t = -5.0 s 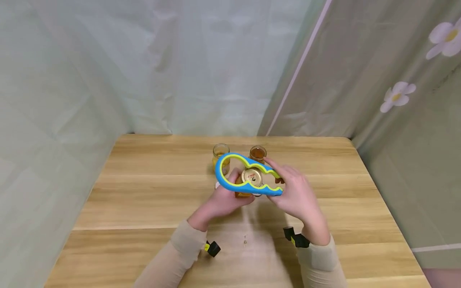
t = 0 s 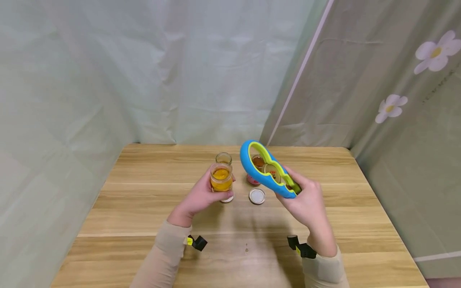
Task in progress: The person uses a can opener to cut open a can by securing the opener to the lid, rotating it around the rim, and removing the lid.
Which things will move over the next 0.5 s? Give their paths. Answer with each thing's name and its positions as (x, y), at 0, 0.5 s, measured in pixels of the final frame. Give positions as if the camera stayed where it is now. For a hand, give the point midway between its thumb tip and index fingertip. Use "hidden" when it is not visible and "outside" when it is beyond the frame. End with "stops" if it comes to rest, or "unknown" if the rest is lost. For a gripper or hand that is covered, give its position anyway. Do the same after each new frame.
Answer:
glass jar of orange fruit: (221, 180) (203, 170)
left hand: (223, 182) (204, 169)

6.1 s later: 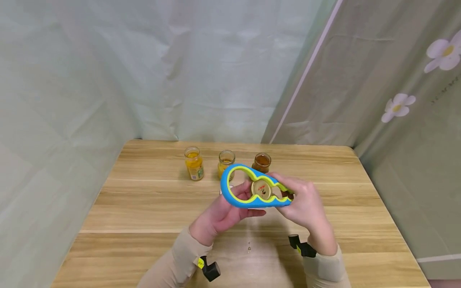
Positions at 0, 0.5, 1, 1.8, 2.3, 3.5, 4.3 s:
blue and green jar opener: (255, 188) (252, 192) (251, 195) (257, 189) (258, 185) (258, 185) (263, 181)
gold metal jar lid: (261, 190) (259, 193) (254, 193) (245, 194) (203, 184) (199, 191) (198, 192)
left hand: (248, 183) (249, 185) (253, 189) (240, 182) (204, 178) (198, 192) (197, 192)
right hand: (261, 188) (261, 190) (260, 190) (263, 187) (265, 185) (266, 185) (271, 182)

